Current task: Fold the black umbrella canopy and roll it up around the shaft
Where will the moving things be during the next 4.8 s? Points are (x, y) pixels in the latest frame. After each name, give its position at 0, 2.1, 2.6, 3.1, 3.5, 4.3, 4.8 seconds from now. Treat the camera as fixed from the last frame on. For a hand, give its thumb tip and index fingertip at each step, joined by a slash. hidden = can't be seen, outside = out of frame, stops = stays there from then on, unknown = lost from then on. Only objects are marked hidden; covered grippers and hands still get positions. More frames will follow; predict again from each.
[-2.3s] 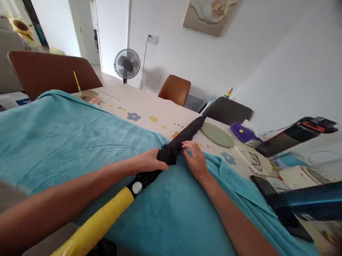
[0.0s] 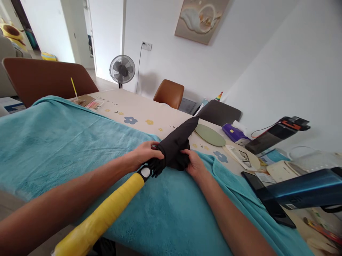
black umbrella with yellow handle: (160, 158) (155, 141) (156, 146) (156, 143) (154, 141) (154, 142) (154, 138)
left hand: (163, 155)/(164, 147) (156, 136)/(168, 150) (165, 150)/(164, 153) (162, 150)/(160, 150) (157, 142)/(160, 149) (160, 148)/(159, 149) (159, 138)/(156, 145)

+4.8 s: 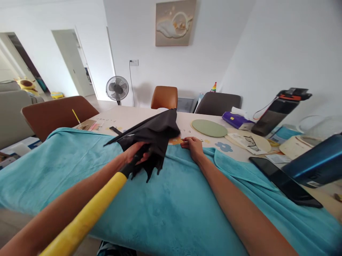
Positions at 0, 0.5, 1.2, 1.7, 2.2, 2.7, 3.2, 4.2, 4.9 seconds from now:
black umbrella with yellow handle: (147, 144) (151, 148) (149, 154) (150, 152) (151, 153) (148, 153) (148, 156) (146, 159) (148, 156)
left hand: (152, 143)/(150, 150) (152, 145)/(153, 153) (156, 152)/(155, 156) (154, 159)/(158, 158) unknown
right hand: (186, 139)/(184, 140) (188, 135)/(186, 136) (159, 146)/(147, 139) (168, 141)/(163, 137) (169, 143)/(163, 139) (168, 143)/(163, 141) (168, 150)/(163, 152) (157, 148)/(151, 145) (151, 155)/(148, 151)

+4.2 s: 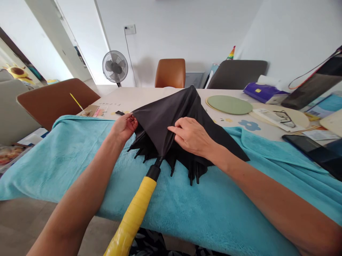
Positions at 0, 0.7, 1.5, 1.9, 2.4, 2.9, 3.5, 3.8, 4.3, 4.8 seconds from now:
black umbrella with yellow handle: (163, 144) (166, 141) (170, 144) (180, 143) (177, 145) (176, 146) (178, 144) (182, 142) (183, 141) (191, 146)
left hand: (134, 115)/(132, 112) (162, 147)/(152, 156) (175, 162)/(165, 171) (187, 155)/(181, 161) (182, 153)/(173, 169) (179, 150)/(170, 169) (183, 157)/(171, 167) (186, 154)/(178, 165) (173, 146)/(183, 156) (188, 149)/(193, 161)
right hand: (177, 132)/(169, 129) (169, 140)/(164, 136) (175, 138)/(168, 131) (220, 127)/(213, 118) (180, 149)/(179, 143) (187, 143)/(184, 146) (197, 152)/(194, 154) (217, 141)/(213, 140) (247, 129)/(243, 122) (219, 148)/(213, 135)

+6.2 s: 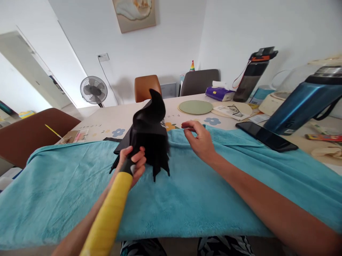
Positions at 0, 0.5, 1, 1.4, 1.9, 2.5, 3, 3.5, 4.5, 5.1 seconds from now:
black umbrella with yellow handle: (140, 146) (147, 145) (144, 146) (147, 149) (147, 147) (148, 146) (148, 146) (144, 150) (138, 145) (143, 148)
left hand: (133, 145)/(138, 146) (143, 148)/(149, 152) (144, 148)/(151, 154) (148, 151)/(154, 163) (149, 152)/(150, 166) (150, 153)/(149, 163) (155, 156)/(153, 168) (151, 156)/(146, 165) (142, 151)/(142, 155) (148, 155)/(151, 160)
right hand: (188, 130)/(183, 126) (170, 144)/(167, 133) (163, 141)/(154, 132) (157, 156)/(151, 150) (172, 135)/(168, 135) (169, 125)/(170, 124) (127, 125)/(133, 127) (126, 120)/(130, 125) (169, 141)/(173, 156) (146, 151)/(153, 157)

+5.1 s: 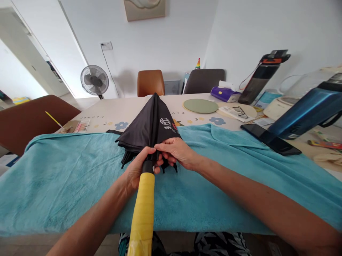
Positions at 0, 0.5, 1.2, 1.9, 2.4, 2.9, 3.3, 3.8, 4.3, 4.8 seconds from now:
black umbrella with yellow handle: (151, 142) (152, 142) (153, 143) (151, 148) (144, 143) (143, 140) (145, 139) (147, 141) (156, 143) (150, 145)
left hand: (156, 150)/(160, 155) (159, 151)/(159, 156) (161, 151)/(156, 159) (160, 155)/(157, 158) (149, 147)/(141, 152) (147, 146)/(138, 153) (151, 148)/(142, 154) (155, 154)/(151, 155) (163, 151)/(165, 153) (160, 153)/(154, 155)
right hand: (154, 145)/(161, 152) (162, 138)/(171, 146) (175, 99)/(175, 106) unknown

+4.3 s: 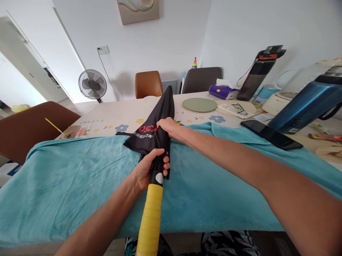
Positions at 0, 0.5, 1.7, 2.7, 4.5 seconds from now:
black umbrella with yellow handle: (158, 144) (152, 146) (149, 143) (149, 145) (143, 139)
left hand: (165, 152)/(167, 154) (162, 154)/(157, 157) (159, 149)/(155, 155) (163, 154)/(162, 157) (141, 144)/(138, 149)
right hand: (157, 127)/(157, 125) (143, 128)/(149, 129) (142, 95)/(145, 100) (115, 127)/(121, 132) (167, 108)/(167, 111)

